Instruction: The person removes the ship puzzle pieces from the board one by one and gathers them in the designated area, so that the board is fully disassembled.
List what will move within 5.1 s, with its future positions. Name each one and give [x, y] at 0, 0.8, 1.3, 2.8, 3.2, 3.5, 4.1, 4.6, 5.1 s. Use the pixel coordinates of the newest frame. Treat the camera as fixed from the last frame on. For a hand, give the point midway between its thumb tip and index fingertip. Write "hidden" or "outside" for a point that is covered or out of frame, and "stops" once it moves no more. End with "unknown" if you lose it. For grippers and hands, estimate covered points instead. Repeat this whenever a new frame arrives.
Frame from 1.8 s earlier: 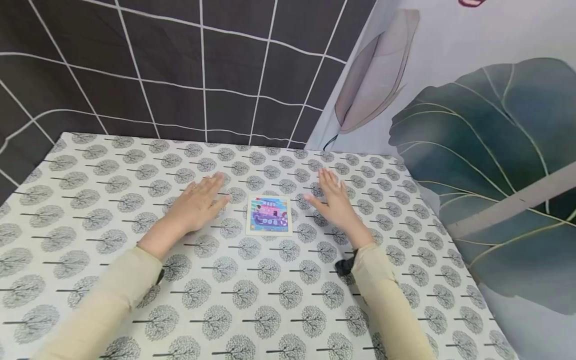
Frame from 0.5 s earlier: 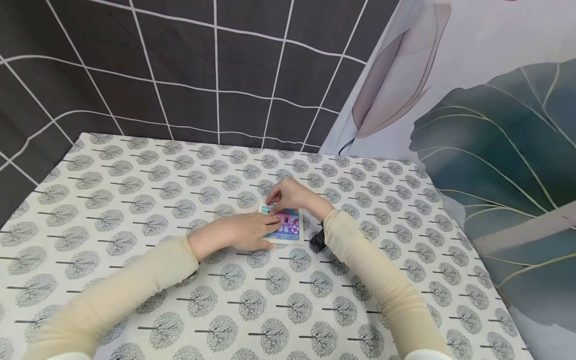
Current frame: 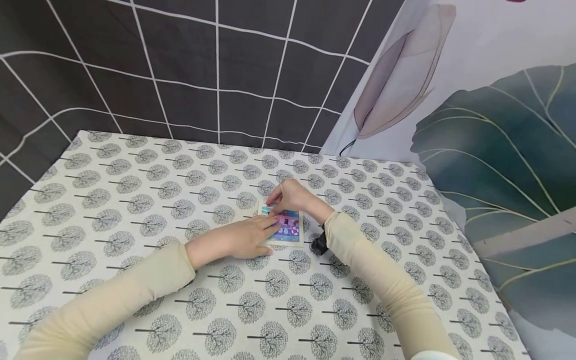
turquoise and white corner puzzle piece: [267, 210] [267, 209] [267, 208] [267, 208] [276, 206] [284, 207] [296, 207] [308, 207] [313, 208]
right hand: [272, 211] [272, 209] [273, 209] [271, 206] [279, 206] [289, 207] [300, 206] [312, 207] [317, 208]

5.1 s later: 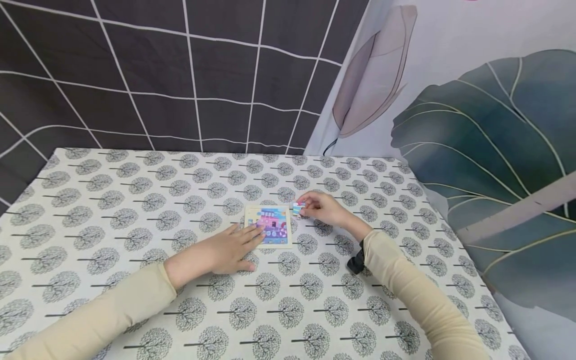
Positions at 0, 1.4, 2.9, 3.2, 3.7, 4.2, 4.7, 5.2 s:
right hand: [303, 209] [300, 211] [264, 203] [261, 210] [261, 214] [263, 214] stops

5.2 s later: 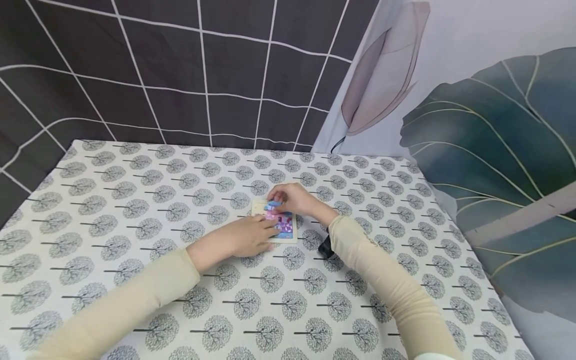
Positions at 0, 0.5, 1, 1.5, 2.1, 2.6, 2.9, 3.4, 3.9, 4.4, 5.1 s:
blue and pink edge puzzle piece with white lettering: [273, 206] [273, 207] [280, 200] [294, 198] [306, 201] [316, 204] [320, 205] stops
right hand: [274, 208] [275, 207] [283, 197] [298, 197] [311, 200] [321, 203] [325, 204] [326, 208] [326, 208] [324, 208] [327, 202]

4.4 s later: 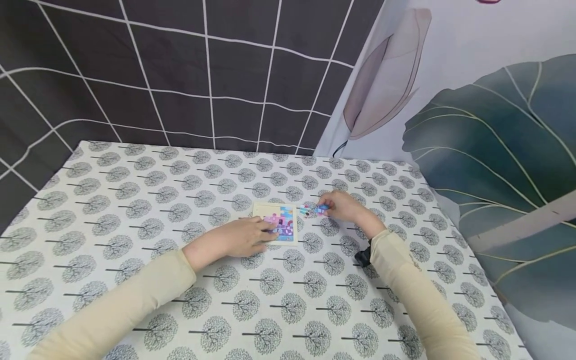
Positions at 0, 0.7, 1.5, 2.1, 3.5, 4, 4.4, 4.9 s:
sky-blue corner puzzle piece: [287, 212] [287, 212] [287, 212] [285, 212] [288, 210] [284, 209] [289, 205] [300, 204]
right hand: [325, 211] [328, 205] [292, 211] [283, 216] [287, 212] [285, 211] [289, 207] [302, 205]

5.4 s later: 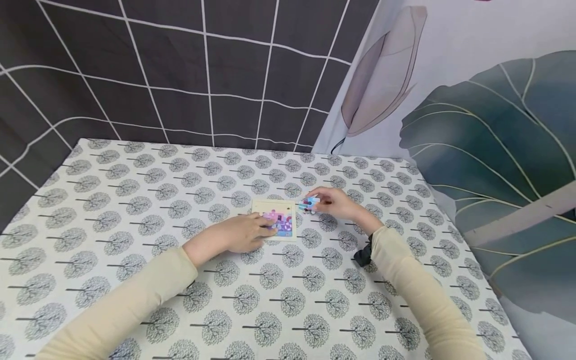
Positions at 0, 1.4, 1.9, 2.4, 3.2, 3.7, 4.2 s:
sky-blue corner puzzle piece: [312, 202] [344, 205] stops
right hand: [314, 204] [347, 207] [344, 209] stops

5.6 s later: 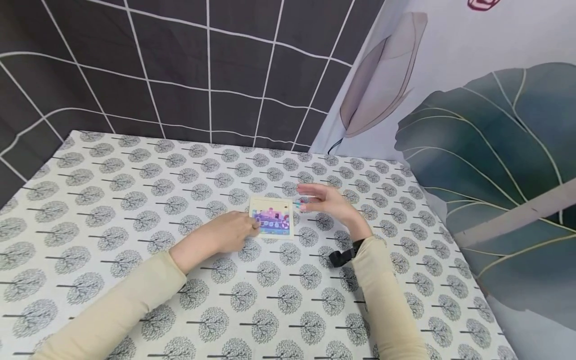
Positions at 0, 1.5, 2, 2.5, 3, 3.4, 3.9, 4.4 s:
left hand: [255, 234] [252, 237] [256, 238] [266, 236] [271, 234] [271, 240] stops
right hand: [303, 198] [257, 207] [259, 214] stops

